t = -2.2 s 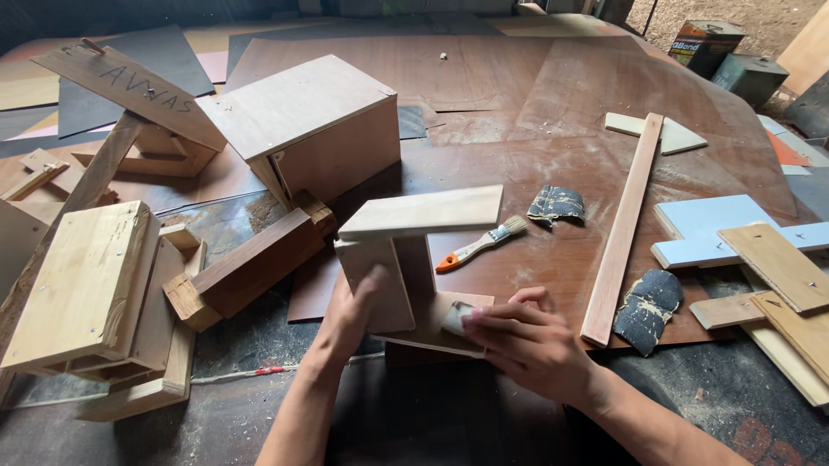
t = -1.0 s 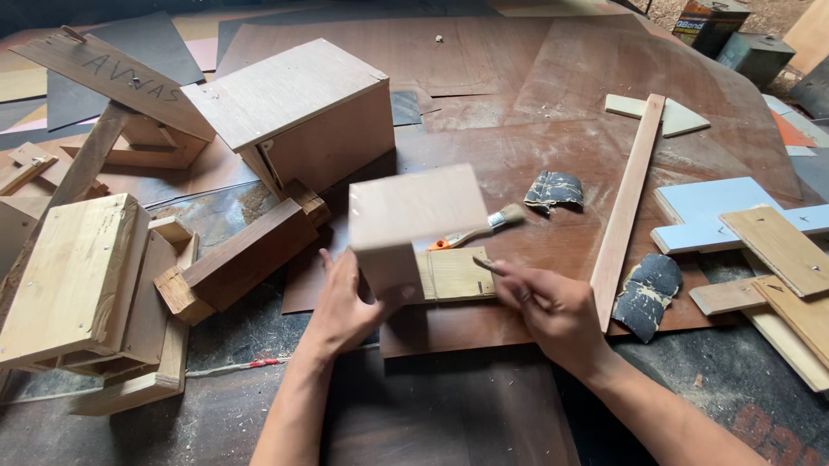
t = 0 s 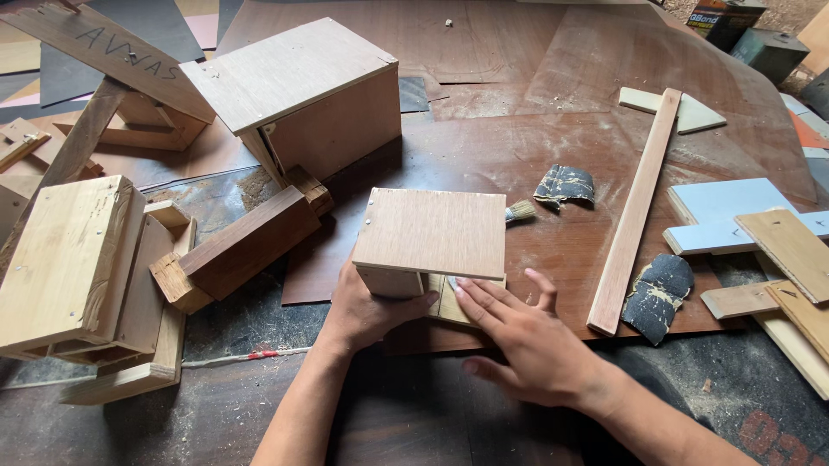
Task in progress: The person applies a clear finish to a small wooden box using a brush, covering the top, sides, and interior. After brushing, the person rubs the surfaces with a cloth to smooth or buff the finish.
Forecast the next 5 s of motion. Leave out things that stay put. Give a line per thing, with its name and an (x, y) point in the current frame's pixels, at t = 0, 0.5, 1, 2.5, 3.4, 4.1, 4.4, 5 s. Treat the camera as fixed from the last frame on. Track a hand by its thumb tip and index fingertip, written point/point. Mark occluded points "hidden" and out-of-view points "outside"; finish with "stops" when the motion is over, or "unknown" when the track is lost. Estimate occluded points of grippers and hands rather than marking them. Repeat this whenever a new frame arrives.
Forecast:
small open-sided plywood box: (427, 251) (432, 244) (433, 247) (438, 240) (439, 246) (446, 242) stops
small folded grey sanding cloth: (453, 283) hidden hidden (475, 273) (451, 282) (460, 277) (469, 281) (490, 290)
left hand: (438, 300)/(408, 247) (442, 296)/(403, 229) (439, 298)/(399, 221) (449, 297)/(377, 205) stops
right hand: (465, 354)/(463, 283) (475, 332)/(476, 275) (471, 333)/(473, 279) (462, 348)/(473, 276) (449, 367)/(450, 295) (457, 342)/(459, 278) (464, 327)/(476, 275) (469, 320)/(484, 273)

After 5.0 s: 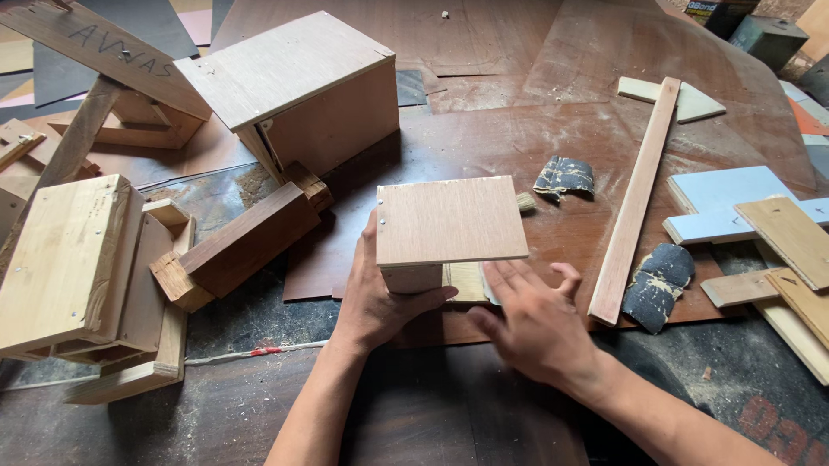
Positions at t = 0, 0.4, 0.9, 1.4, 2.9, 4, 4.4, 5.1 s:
small folded grey sanding cloth: (488, 287) (481, 292) (471, 298) (465, 290) (479, 289) (459, 285) (457, 288) (459, 293)
right hand: (468, 317)/(482, 271) (468, 315)/(479, 263) (470, 318)/(464, 269) (467, 316)/(462, 272) (471, 320)/(474, 280) (470, 300)/(469, 286) (467, 302)/(466, 286) (465, 301)/(467, 294)

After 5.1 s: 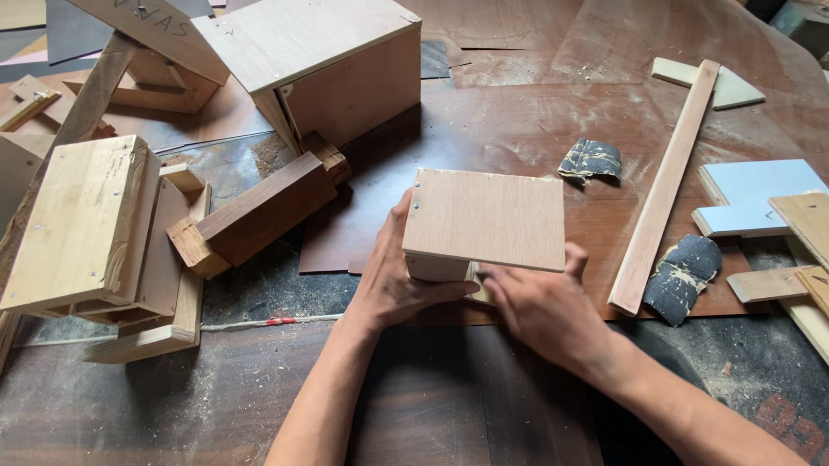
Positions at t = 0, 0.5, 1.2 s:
right hand: (487, 284)/(487, 277) (481, 297)/(480, 279) (473, 293)/(476, 274)

